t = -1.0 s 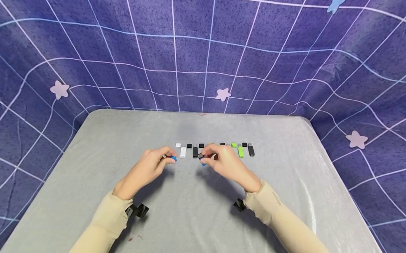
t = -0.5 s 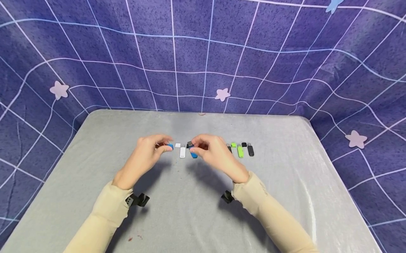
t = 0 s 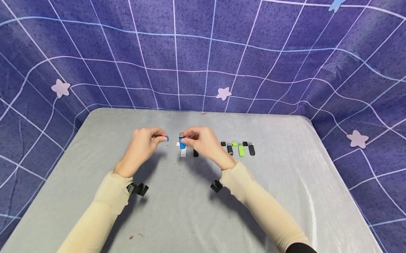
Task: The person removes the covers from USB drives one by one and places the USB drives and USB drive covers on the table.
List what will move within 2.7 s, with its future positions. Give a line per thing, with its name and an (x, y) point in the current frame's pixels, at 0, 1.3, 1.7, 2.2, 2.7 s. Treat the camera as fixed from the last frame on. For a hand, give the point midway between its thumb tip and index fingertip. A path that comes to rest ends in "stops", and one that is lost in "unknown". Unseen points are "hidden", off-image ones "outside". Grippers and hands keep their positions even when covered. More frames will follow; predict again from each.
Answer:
light blue USB drive: (182, 142) (170, 151) stops
right hand: (177, 139) (166, 148) stops

